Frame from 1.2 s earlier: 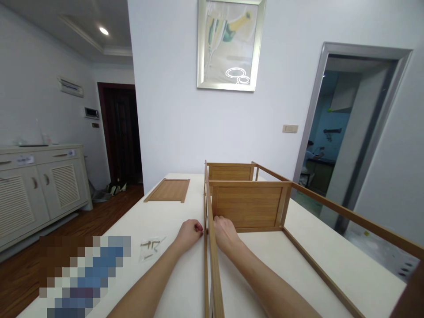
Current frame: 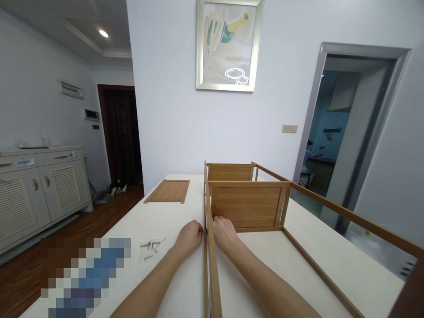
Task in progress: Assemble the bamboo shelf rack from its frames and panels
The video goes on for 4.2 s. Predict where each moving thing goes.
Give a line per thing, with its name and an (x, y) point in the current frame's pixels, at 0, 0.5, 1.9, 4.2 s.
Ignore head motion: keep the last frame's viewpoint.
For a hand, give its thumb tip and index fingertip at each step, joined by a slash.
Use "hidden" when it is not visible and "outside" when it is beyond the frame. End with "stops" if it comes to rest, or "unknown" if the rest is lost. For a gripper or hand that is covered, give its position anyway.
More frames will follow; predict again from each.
right hand: (215, 224)/(211, 223) (215, 224)/(211, 222) (213, 221)/(208, 221) (220, 240)/(217, 232)

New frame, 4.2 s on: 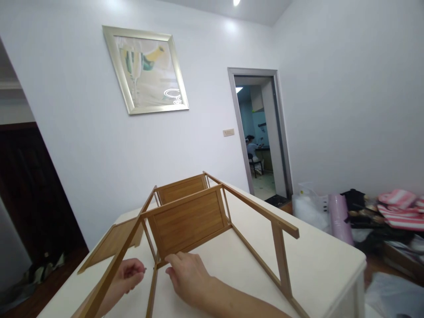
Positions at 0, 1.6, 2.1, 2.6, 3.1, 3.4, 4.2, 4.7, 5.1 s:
bamboo shelf rack frame with panels: (189, 225) (189, 225) (180, 224) (182, 224) (181, 222) (181, 224) (182, 224) (182, 224) (185, 228)
left hand: (155, 271)/(150, 273) (235, 260)/(238, 257) (226, 237)/(226, 231) (233, 237)/(232, 238) (231, 235)/(228, 237) stops
right hand: (170, 270)/(166, 263) (286, 245)/(276, 251) unknown

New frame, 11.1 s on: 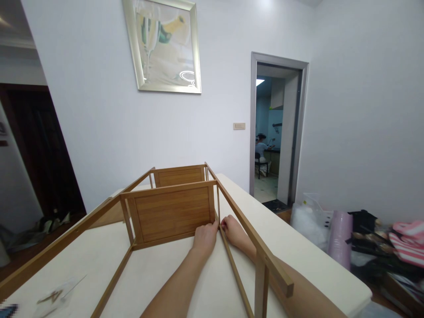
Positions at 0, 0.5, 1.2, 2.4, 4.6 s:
bamboo shelf rack frame with panels: (172, 214) (172, 213) (172, 213) (172, 214) (172, 202)
left hand: (215, 227)/(216, 227) (215, 227)/(217, 226) (215, 227)/(217, 225) (216, 227)/(217, 229) (105, 289)/(110, 298)

